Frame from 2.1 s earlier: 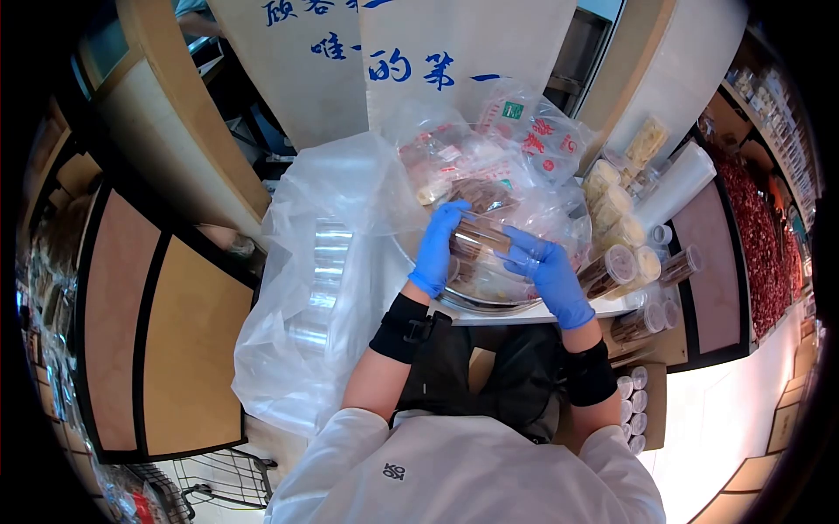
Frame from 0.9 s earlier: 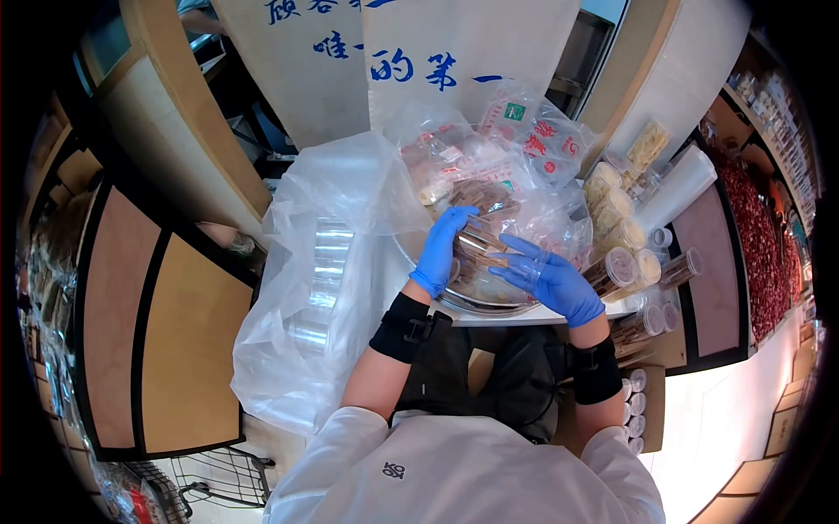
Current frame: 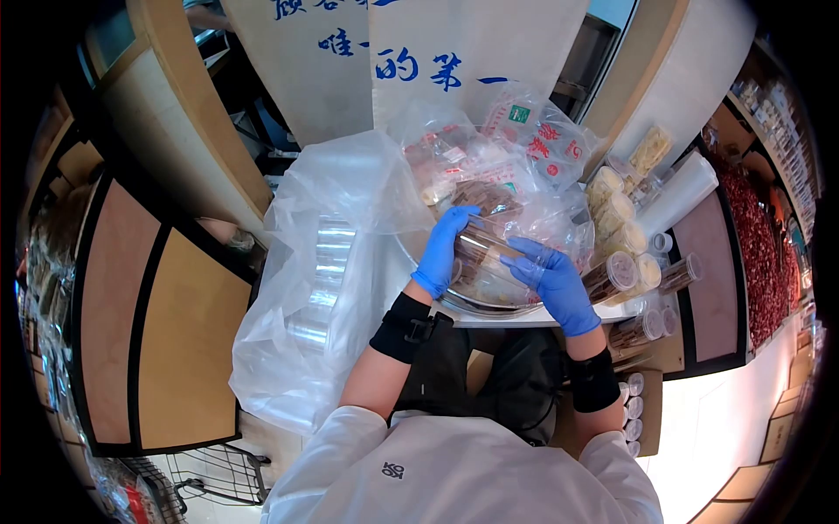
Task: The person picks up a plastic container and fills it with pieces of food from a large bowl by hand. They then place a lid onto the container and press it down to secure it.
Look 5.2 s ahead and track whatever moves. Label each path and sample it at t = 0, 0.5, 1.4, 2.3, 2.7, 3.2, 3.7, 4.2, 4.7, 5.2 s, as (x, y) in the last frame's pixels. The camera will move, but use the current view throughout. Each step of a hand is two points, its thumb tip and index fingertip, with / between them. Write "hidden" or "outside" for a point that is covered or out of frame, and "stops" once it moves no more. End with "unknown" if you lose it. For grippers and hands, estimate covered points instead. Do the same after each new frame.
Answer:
clear plastic jar: (501, 248) (502, 252) (501, 257) (474, 215) (475, 215) (476, 215) (477, 214) (493, 239) (500, 253) (500, 255)
brown cinnamon sticks: hidden hidden hidden hidden hidden hidden hidden (554, 245) (496, 254) hidden
left hand: (462, 215)/(479, 210) (467, 217)/(482, 211) (463, 214)/(481, 211) (422, 206)/(434, 192) (424, 206)/(436, 192) (419, 206)/(436, 194) (425, 206)/(438, 194) (452, 209)/(466, 202) (462, 212)/(477, 209) (465, 213)/(483, 216)
right hand: (520, 262)/(512, 240) (517, 260)/(515, 242) (515, 276)/(500, 253) (532, 247)/(527, 240) (479, 272)/(480, 265) (469, 272)/(477, 268) (508, 268)/(507, 257) (561, 247)/(558, 231) (522, 274)/(505, 246) (525, 283)/(504, 244)

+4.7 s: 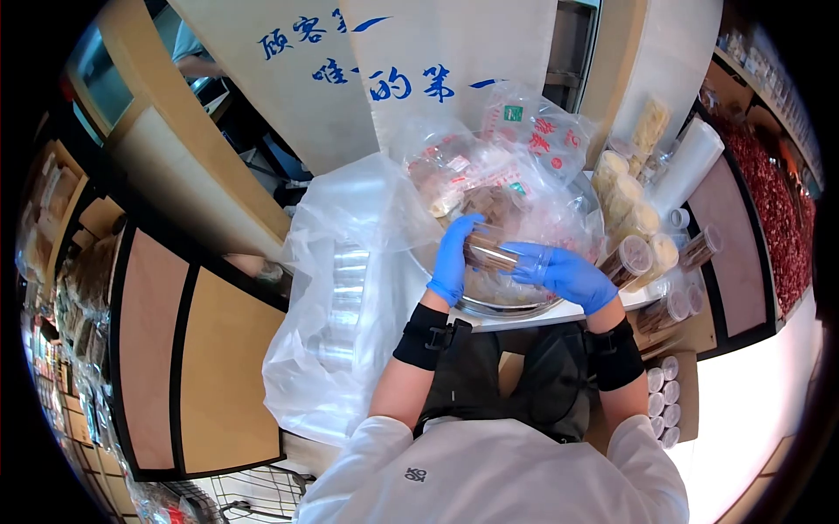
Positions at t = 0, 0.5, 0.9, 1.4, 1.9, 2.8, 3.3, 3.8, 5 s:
clear plastic jar: (506, 255) (506, 257) (505, 260) (507, 259) (504, 260) (501, 258) (497, 259) (496, 261) (473, 230)
left hand: (465, 220)/(481, 215) (468, 221)/(488, 221) (468, 220)/(488, 221) (469, 221)/(486, 222) (468, 221)/(487, 222) (464, 220)/(485, 218) (461, 220)/(481, 215) (460, 220)/(480, 216) (419, 217)/(431, 204)
right hand: (527, 273)/(508, 248) (531, 282)/(509, 246) (544, 295)/(509, 254) (552, 271)/(508, 252) (548, 262)/(506, 248) (536, 257)/(502, 251) (526, 267)/(500, 253) (530, 260)/(506, 248) (544, 248)/(541, 247)

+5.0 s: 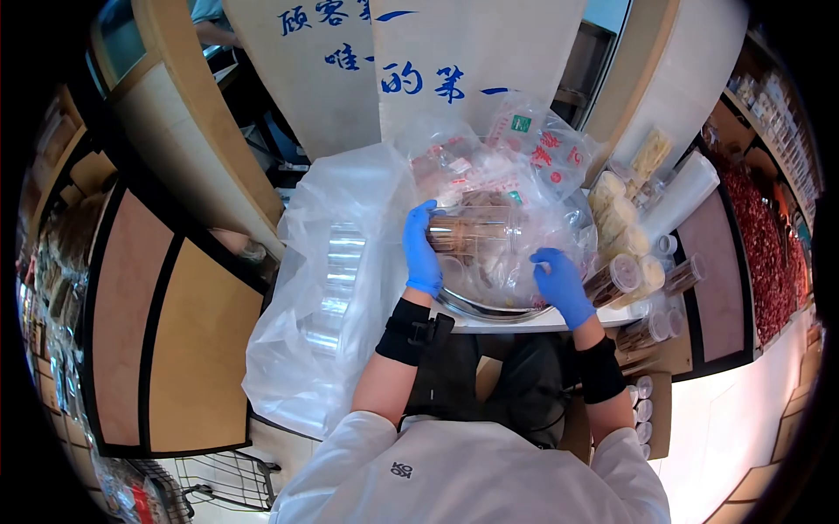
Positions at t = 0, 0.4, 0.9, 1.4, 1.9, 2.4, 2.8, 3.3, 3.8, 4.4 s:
clear plastic jar: (473, 231) (477, 234) (477, 236) (476, 234) (471, 234) (498, 256) stops
brown cinnamon sticks: hidden hidden hidden hidden (555, 240) (505, 272) (495, 270) hidden hidden hidden
left hand: (421, 211)/(434, 200) (425, 213)/(438, 201) (429, 214)/(440, 202) (426, 212)/(438, 201) (420, 211)/(436, 200) (463, 219)/(476, 213) stops
right hand: (538, 256)/(535, 255) (479, 278)/(477, 266) (482, 266)/(478, 257) (488, 263)/(483, 252) (566, 250)/(563, 234) (522, 279)/(513, 266) (519, 279)/(505, 259) (544, 274)/(517, 244) (551, 265)/(511, 241) (540, 247)/(513, 239)

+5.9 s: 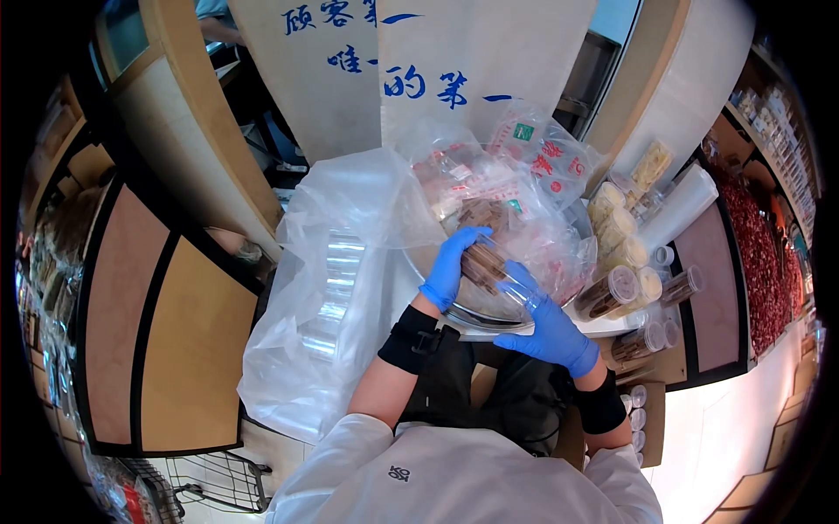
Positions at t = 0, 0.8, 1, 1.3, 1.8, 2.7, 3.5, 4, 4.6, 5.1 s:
right hand: (499, 337)/(502, 279) (567, 270)/(520, 264) (569, 257)/(515, 261) (566, 264)/(514, 264) (536, 290)/(517, 263) (503, 333)/(511, 276) (554, 282)/(517, 258) (559, 277)/(514, 259) (563, 273)/(519, 257) (539, 276)/(509, 256)

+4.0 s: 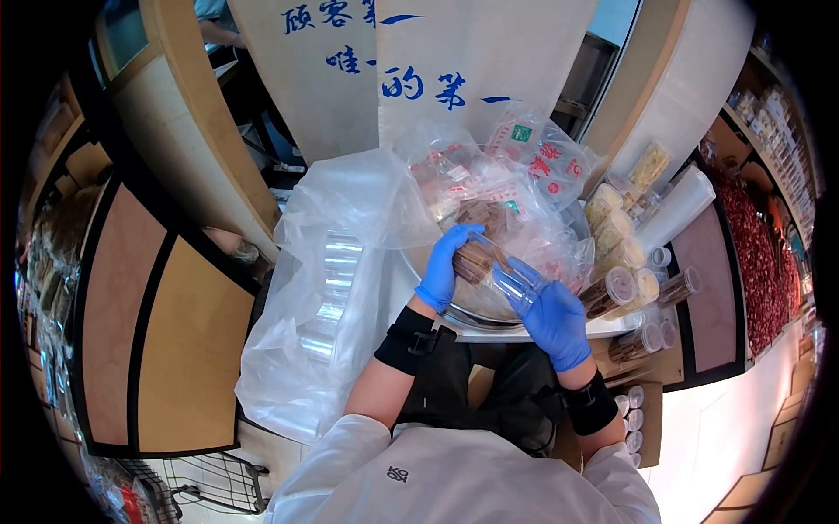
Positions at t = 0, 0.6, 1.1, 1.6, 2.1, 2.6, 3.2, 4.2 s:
clear plastic jar: (498, 271) (498, 272) (493, 267) (493, 266) (495, 266) (496, 268) (486, 247) (480, 243)
left hand: (461, 230)/(480, 226) (461, 231)/(479, 225) (457, 229)/(475, 223) (458, 228)/(474, 221) (458, 229)/(475, 221) (460, 230)/(481, 225) (439, 221)/(458, 213) (430, 223)/(448, 212)
right hand: (558, 278)/(512, 260) (561, 274)/(517, 258) (537, 277)/(507, 257) (511, 281)/(501, 250) (501, 294)/(509, 253) (496, 300)/(504, 257) (557, 254)/(544, 248) (495, 244)/(478, 239)

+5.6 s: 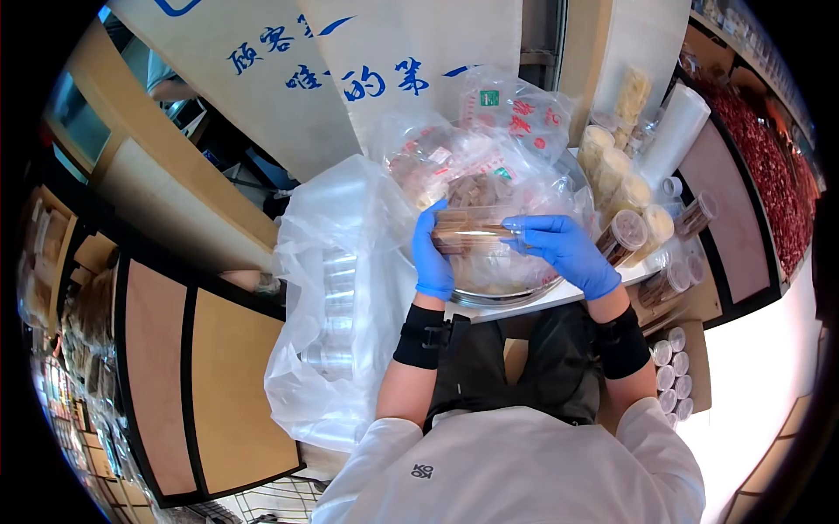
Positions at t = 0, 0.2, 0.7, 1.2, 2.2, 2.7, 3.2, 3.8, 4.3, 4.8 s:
brown cinnamon sticks: (496, 232) (494, 234) (478, 220) hidden hidden hidden hidden hidden hidden hidden
short brown cinnamon piece: hidden hidden hidden hidden hidden (523, 221) (517, 215) (511, 209) (487, 226) (474, 219)
left hand: (428, 214)/(443, 200) (433, 213)/(448, 200) (446, 209)/(470, 207) (442, 210)/(466, 206) stops
right hand: (526, 233)/(512, 220) (532, 237)/(498, 221) (521, 215)/(496, 208) (524, 205)/(497, 207) (510, 241)/(494, 224) (531, 228)/(511, 210) (523, 228)/(508, 216) (528, 221)/(524, 201) (511, 237)/(495, 219) (500, 226)/(484, 205)

